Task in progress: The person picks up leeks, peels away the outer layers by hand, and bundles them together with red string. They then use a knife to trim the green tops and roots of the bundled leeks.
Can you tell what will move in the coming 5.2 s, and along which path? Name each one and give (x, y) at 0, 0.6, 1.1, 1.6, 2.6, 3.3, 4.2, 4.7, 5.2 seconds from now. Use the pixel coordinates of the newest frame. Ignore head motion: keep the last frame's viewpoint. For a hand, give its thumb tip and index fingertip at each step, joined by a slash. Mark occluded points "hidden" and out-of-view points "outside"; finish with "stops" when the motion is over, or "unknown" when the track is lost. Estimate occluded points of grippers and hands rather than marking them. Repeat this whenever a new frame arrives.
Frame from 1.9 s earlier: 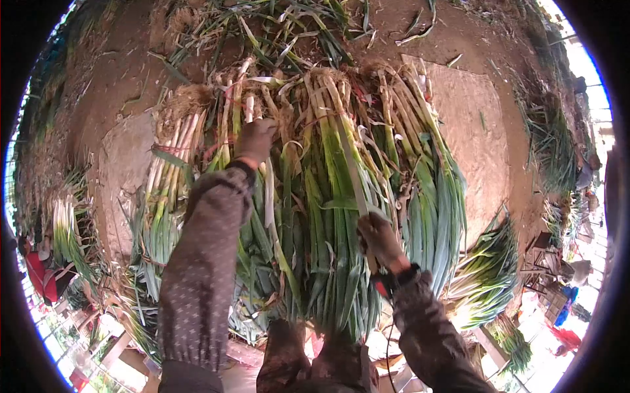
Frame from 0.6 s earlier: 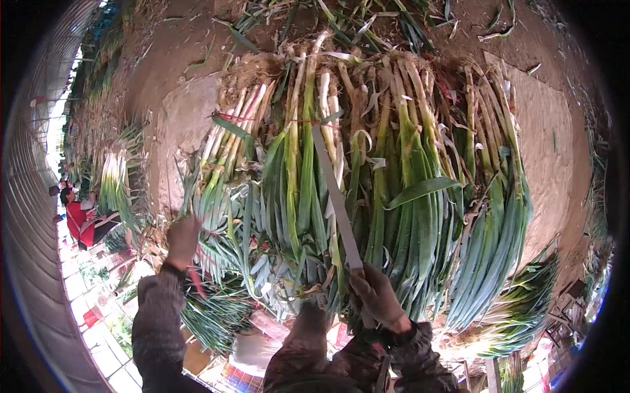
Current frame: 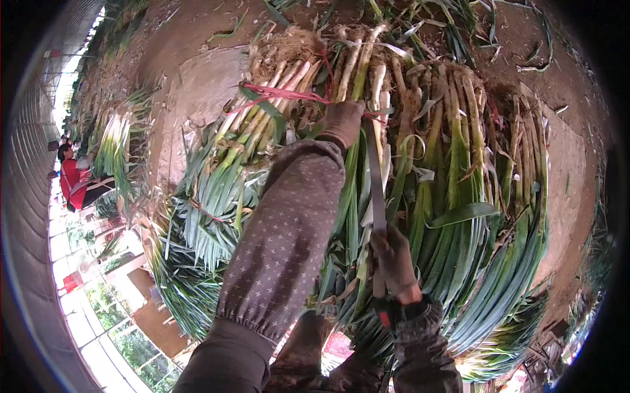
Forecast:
long-bladed knife: (378, 196) (394, 253) (276, 274) (318, 270) (303, 271) (268, 287) (266, 314) (277, 315) (363, 321)
red string: (290, 95) (240, 358) hidden hidden hidden hidden hidden hidden hidden
knotted red string: hidden (268, 246) (268, 246) (252, 229) (284, 235) (244, 281) (283, 367) (221, 362) hidden
left hand: (357, 113)/(358, 112) (243, 378)/(242, 376) (218, 241)/(218, 241) (216, 214)/(222, 212) (260, 225)/(261, 227) (220, 302)/(224, 304) (255, 381)/(254, 377) (204, 380)/(192, 380) (279, 281)/(279, 269)
right hand: (374, 234)/(372, 236) (380, 332)/(382, 335) (292, 344)/(295, 349) (315, 332)/(318, 336) (306, 345)/(310, 346) (280, 352)/(283, 354) (290, 362)/(295, 364) (296, 367)/(300, 369) (350, 372)/(353, 374)

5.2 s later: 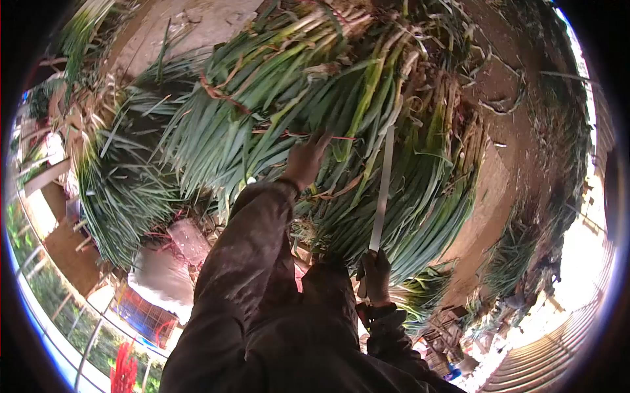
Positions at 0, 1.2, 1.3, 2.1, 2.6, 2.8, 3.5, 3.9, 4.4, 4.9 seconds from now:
long-bladed knife: (382, 201) (393, 195) (400, 199) (433, 266) (435, 253) (442, 236) (340, 207) (258, 226) (233, 256) (192, 184)
thin red string: (330, 138) (148, 240) hidden hidden hidden hidden hidden hidden hidden hidden
left hand: (325, 152)/(327, 142) (165, 252)/(164, 246) (204, 229)/(198, 229) (414, 217)/(424, 209) (434, 247)/(431, 231) (443, 260)/(438, 254) (342, 251)/(337, 248) (272, 265)/(256, 254) (254, 282)/(243, 276) (179, 216)/(179, 207)
right hand: (366, 255)/(365, 259) (381, 246)/(379, 248) (384, 249)/(381, 252) (417, 294)/(416, 290) (423, 279)/(426, 273) (422, 270)/(434, 256) (429, 222)/(431, 218) (412, 219)/(412, 213) (419, 210)/(422, 205) (415, 216)/(416, 216)

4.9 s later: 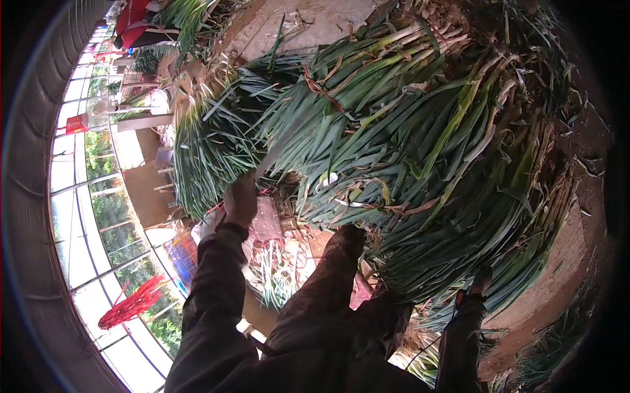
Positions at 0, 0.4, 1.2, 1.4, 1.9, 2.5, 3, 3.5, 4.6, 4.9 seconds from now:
long-bladed knife: (271, 157) (263, 125) (274, 111) (277, 108) (282, 102) stops
small wooden-handled knife: (513, 247) (513, 247) (513, 247) (513, 247) (513, 247) (513, 247) (525, 253) hidden (451, 230) (461, 194)
left hand: (250, 180)/(253, 172) (250, 133)/(254, 128) (301, 105)/(300, 101) (347, 137)/(356, 119) (417, 289)/(427, 272) (420, 296)/(423, 277) (418, 299)/(418, 279) (461, 319)/(467, 306) (374, 201)/(374, 186) (355, 205)/(354, 192)
right hand: (482, 264)/(483, 264) (480, 264)/(482, 264) (481, 268)/(488, 265) (480, 255)/(487, 250) (498, 277)/(499, 275) (495, 257)/(506, 256) (497, 280)/(498, 280) (425, 333)/(435, 324) (404, 270)/(430, 247) (432, 222)/(445, 214)

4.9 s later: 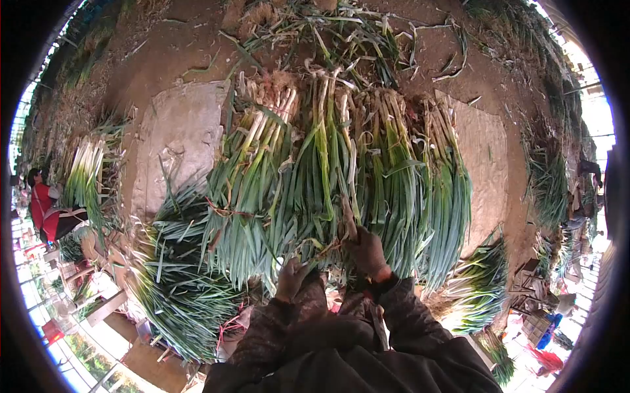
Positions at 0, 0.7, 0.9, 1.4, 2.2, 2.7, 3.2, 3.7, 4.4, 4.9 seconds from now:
small wooden-handled knife: (348, 218) (370, 201) (385, 202) (399, 200) (382, 233) (364, 215) (354, 198) (343, 176) (356, 200) (359, 204)
leek: (323, 157) (323, 157) (325, 138) (359, 184) (343, 213) (337, 213) stops
thin pale leek with roots: (351, 172) (351, 172) (351, 172) (379, 185) stops
left hand: (306, 267)/(300, 260) (325, 150)/(311, 140) (329, 144)/(308, 136) (377, 223)/(364, 214) (354, 231)/(348, 228) (345, 234)/(336, 230) (349, 232)/(336, 222) (346, 234)/(338, 221) (340, 233)/(341, 228) (345, 234)/(344, 230)
right hand: (347, 243)/(352, 232) (367, 244)/(369, 233) (380, 247)/(382, 235) (392, 251)/(396, 233) (385, 272)/(386, 256) (371, 241)/(371, 229) (359, 224)/(358, 205) (349, 199)/(350, 181) (368, 230)/(366, 215) (369, 240)/(367, 222)

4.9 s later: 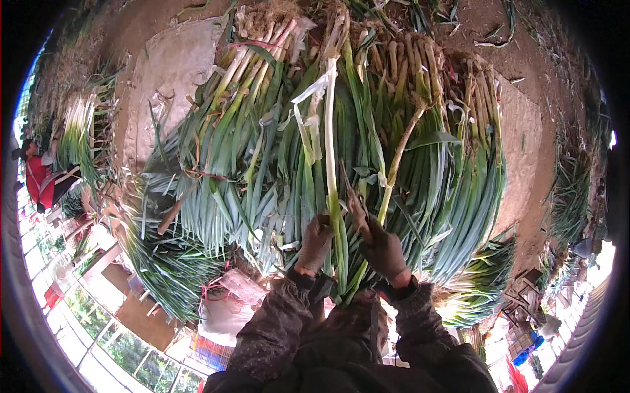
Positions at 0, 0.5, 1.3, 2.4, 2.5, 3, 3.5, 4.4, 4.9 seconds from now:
small wooden-handled knife: (354, 204) (366, 184) (361, 202) (348, 255) (351, 250) (347, 209) (341, 163) (330, 101) (348, 249)
leek: (333, 187) (176, 155) (225, 149) stops
leek: (313, 108) (313, 108) (322, 95) (334, 185) (335, 183) (331, 183) (324, 177) (318, 176) (326, 188)
left hand: (334, 228)/(334, 220) (189, 173)/(182, 161) (316, 130)/(303, 121) (324, 226)/(319, 214) (326, 226)/(320, 216) (326, 223)/(322, 218) (321, 222)/(319, 218) (303, 231)/(305, 221) (322, 246)/(319, 220)
right hand: (365, 244)/(368, 216) (366, 222)/(375, 189) (363, 239)/(370, 209) (356, 288)/(364, 256) (357, 285)/(366, 254) (352, 242)/(361, 213) (346, 196)/(355, 168) (333, 125)/(338, 116) (358, 277)/(364, 245)

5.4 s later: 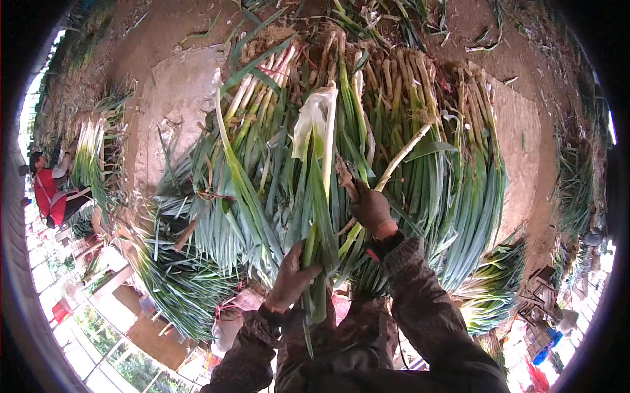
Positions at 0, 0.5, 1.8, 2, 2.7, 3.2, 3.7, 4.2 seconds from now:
small wooden-handled knife: (344, 175) (269, 146) (387, 210) (357, 240) (344, 241) (333, 195) (327, 157) (340, 203)
leek: (323, 201) (249, 185) stops
leek: hidden (304, 103) (328, 129) (326, 188) (326, 202) (327, 204) (328, 209) (319, 205)
left hand: (321, 269)/(316, 244) (261, 260)/(253, 227) (330, 171)/(312, 156) (338, 244)/(323, 232) (348, 254)/(329, 243) (346, 257)/(332, 243) (347, 258)/(332, 248) (333, 259)/(319, 244)
right hand: (352, 202)/(356, 183) (292, 186)/(290, 143) (390, 246)/(397, 215) (363, 272)/(371, 237) (354, 269)/(360, 241) (344, 224)/(349, 195) (332, 175)/(336, 154) (356, 230)/(357, 208)

